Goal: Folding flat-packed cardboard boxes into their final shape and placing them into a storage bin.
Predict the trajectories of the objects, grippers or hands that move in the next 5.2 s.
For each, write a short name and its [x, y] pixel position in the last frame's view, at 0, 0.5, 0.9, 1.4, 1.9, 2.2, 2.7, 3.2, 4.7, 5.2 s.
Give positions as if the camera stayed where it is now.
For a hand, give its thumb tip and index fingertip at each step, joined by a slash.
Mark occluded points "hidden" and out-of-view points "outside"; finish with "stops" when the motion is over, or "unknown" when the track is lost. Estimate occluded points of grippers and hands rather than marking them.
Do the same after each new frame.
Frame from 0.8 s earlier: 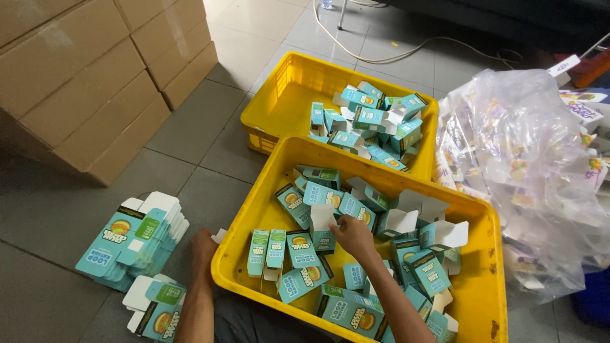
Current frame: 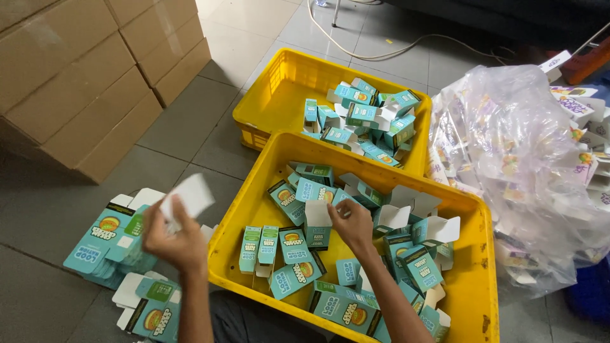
teal cardboard product box: [318, 227] [315, 241] [315, 241] [320, 229] [331, 220] [331, 214] [337, 209] [349, 203] [350, 195] [354, 198]
white paper insert: [189, 199] [323, 228] [330, 221] [346, 202] [342, 207] hidden hidden hidden hidden hidden
left hand: [178, 195]/[182, 197] [329, 221]/[319, 220] [337, 208]/[322, 206] [312, 237]/[303, 228] [331, 223]/[328, 203] [333, 222]/[331, 201] [340, 219]/[337, 197] [345, 213]/[343, 193] [342, 205]/[340, 185] [345, 209]/[344, 191]
right hand: [328, 206]/[335, 209] [337, 230]/[323, 200] [338, 228]/[331, 199] [344, 207]/[351, 193] [338, 213]/[339, 200] [341, 215]/[332, 206] [344, 209]/[338, 199] [353, 201]/[347, 198] [341, 204]/[341, 194] [350, 202]/[347, 190]

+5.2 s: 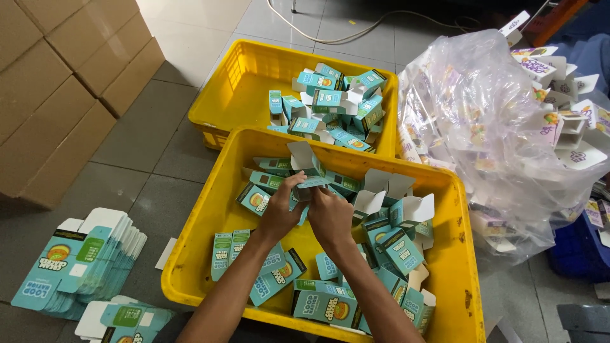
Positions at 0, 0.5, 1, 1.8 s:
right hand: [313, 191]/[310, 178] [316, 194]/[312, 182] [316, 197]/[314, 192] [310, 194]/[313, 194]

